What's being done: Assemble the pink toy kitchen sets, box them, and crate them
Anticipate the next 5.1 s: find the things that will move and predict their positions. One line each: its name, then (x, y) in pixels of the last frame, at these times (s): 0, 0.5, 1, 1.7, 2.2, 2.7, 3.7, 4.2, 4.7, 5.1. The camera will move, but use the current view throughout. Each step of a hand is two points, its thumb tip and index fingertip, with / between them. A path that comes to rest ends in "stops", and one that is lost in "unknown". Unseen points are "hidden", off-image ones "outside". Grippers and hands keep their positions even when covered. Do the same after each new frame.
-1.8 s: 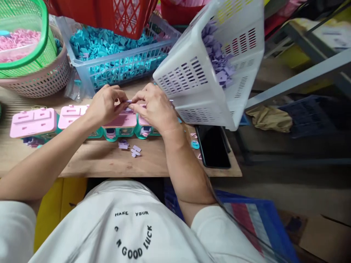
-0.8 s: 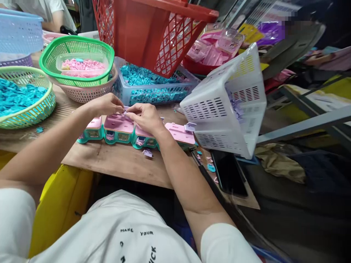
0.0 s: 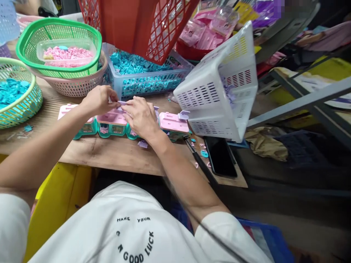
purple plastic flap: (143, 145) (134, 136) (87, 105) (79, 107) (80, 111) (80, 111) (80, 111) hidden hidden hidden
left hand: (118, 106)/(116, 104) (131, 139)/(132, 135) (83, 106)/(80, 107) (81, 105)/(81, 110) (100, 58)/(101, 67) unknown
right hand: (125, 115)/(121, 112) (132, 135)/(129, 137) (80, 104)/(85, 106) (76, 103)/(78, 105) (130, 76)/(130, 73) (134, 81)/(138, 78) (136, 80)/(136, 76) unknown

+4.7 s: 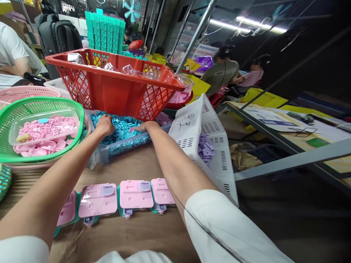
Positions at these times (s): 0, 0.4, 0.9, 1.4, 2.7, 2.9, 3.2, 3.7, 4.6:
blue plastic flap: hidden hidden hidden hidden hidden hidden (142, 181) (151, 226) (151, 226)
blue plastic flap: hidden hidden hidden hidden hidden hidden (163, 180) (167, 237) (159, 233)
left hand: (110, 127)/(111, 119) (109, 122)/(109, 116) (114, 120)/(115, 120) (116, 122)/(117, 119) (122, 137)/(122, 132) (120, 138)/(121, 135) (118, 136)/(120, 134) (124, 130)/(118, 131) (210, 202)/(182, 182)

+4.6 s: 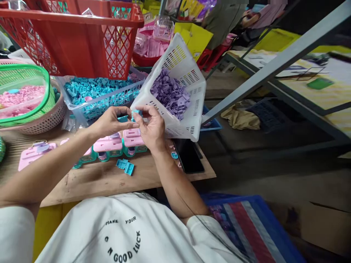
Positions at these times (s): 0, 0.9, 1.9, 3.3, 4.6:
blue plastic flap: (133, 116) (132, 128) (136, 135) stops
blue plastic flap: hidden hidden (100, 147) (102, 136) hidden
blue plastic flap: (122, 164) (122, 164) (127, 161) hidden (67, 144)
left hand: (141, 125)/(132, 122) (132, 127)/(134, 127) (115, 149)/(118, 141) (100, 135)/(105, 136) (65, 150)/(66, 148)
right hand: (136, 111)/(134, 108) (135, 130)/(133, 124) (126, 165)/(127, 166) (106, 137)/(106, 135) (64, 145)/(63, 137)

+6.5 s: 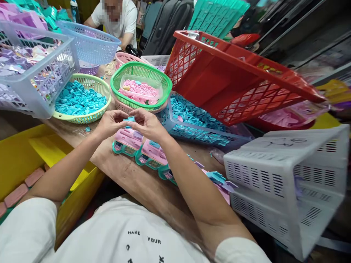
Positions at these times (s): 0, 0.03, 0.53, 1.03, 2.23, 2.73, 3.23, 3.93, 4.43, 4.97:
left hand: (133, 123)/(128, 119) (132, 122)/(127, 118) (125, 121)/(124, 119) (129, 129)/(127, 125) (123, 109)/(123, 105) (132, 102)/(137, 103) (133, 103)/(134, 102) (139, 92)/(135, 89) (137, 86)/(137, 81) (138, 80)/(138, 82)
right hand: (125, 124)/(128, 117) (125, 125)/(127, 115) (123, 127)/(130, 122) (127, 131)/(129, 129) (164, 106)/(158, 108) (140, 104)/(140, 105) (144, 96)/(143, 99) (144, 106)/(142, 106) (149, 104)/(143, 101) (144, 89)/(139, 88)

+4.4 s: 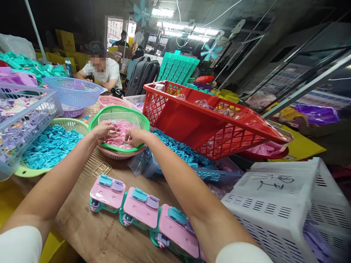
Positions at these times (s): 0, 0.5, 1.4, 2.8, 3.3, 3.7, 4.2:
left hand: (118, 132)/(117, 127) (118, 126)/(119, 127) (116, 127)/(117, 126) (118, 130)/(116, 126) (120, 131)/(118, 128) (128, 138)/(121, 134) (113, 127)/(113, 122)
right hand: (131, 146)/(126, 143) (125, 135)/(120, 133) unknown

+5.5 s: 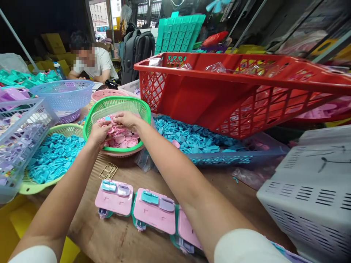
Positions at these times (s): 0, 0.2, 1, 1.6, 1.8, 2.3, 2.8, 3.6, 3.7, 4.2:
bunch of round pink pieces: (107, 126) (108, 128) (160, 197) outside outside outside outside outside outside outside
tiny pink clips: hidden hidden (174, 143) outside stops
right hand: (110, 121)/(111, 123) (108, 118)/(110, 120) (179, 158)/(165, 150) outside outside outside outside outside outside outside

